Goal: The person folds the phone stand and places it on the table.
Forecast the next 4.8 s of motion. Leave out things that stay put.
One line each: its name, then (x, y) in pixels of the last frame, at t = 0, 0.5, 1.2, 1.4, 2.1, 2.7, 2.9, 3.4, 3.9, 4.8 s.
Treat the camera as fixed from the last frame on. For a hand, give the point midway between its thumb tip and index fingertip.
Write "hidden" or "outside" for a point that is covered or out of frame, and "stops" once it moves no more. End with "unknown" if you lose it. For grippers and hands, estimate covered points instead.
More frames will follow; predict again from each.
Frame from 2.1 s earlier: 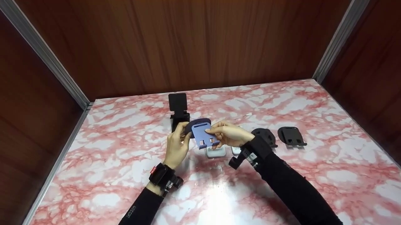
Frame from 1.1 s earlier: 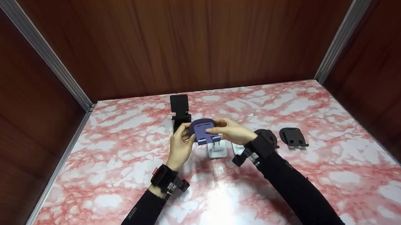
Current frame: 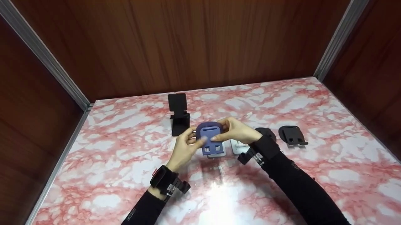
purple phone stand: (210, 137) (206, 135) (207, 138) (206, 138) (206, 138) (191, 140) (192, 143) (190, 147) stops
left hand: (207, 131) (205, 131) (205, 132) (205, 133) (204, 132) (190, 135) (191, 138) (187, 141) (187, 142) (174, 102)
right hand: (214, 134) (212, 130) (214, 134) (213, 135) (212, 133) (227, 122) (227, 126) (229, 128) (232, 127) (231, 125)

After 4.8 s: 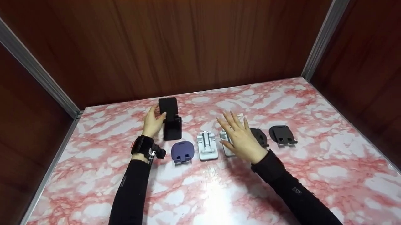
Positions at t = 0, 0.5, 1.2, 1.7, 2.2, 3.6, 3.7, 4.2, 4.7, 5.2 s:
black rectangular folding phone stand: (170, 118) (171, 118) (168, 117) (174, 113) (197, 117) (208, 122) (208, 122) (209, 121) (213, 123) (214, 124)
left hand: (165, 106) (168, 107) (166, 104) (171, 100) (194, 103) (202, 109) (203, 108) (203, 106) (208, 109) (206, 115)
right hand: (222, 127) (221, 128) (220, 130) (219, 131) (215, 129) (218, 132) (219, 132) (220, 132) (220, 129) (227, 118)

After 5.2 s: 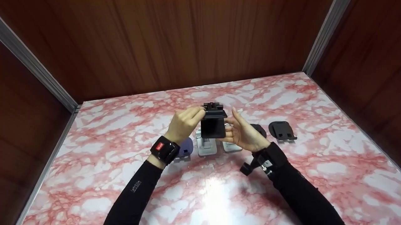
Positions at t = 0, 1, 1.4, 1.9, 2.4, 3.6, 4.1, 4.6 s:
black rectangular folding phone stand: (213, 120) (210, 122) (209, 122) (209, 121) (208, 121) (159, 137) (153, 149) (153, 150)
left hand: (205, 110) (204, 119) (203, 121) (204, 123) (201, 124) (154, 139) (149, 150) (147, 152)
right hand: (226, 114) (219, 120) (219, 122) (220, 123) (219, 124) (233, 122) (235, 124) (241, 122)

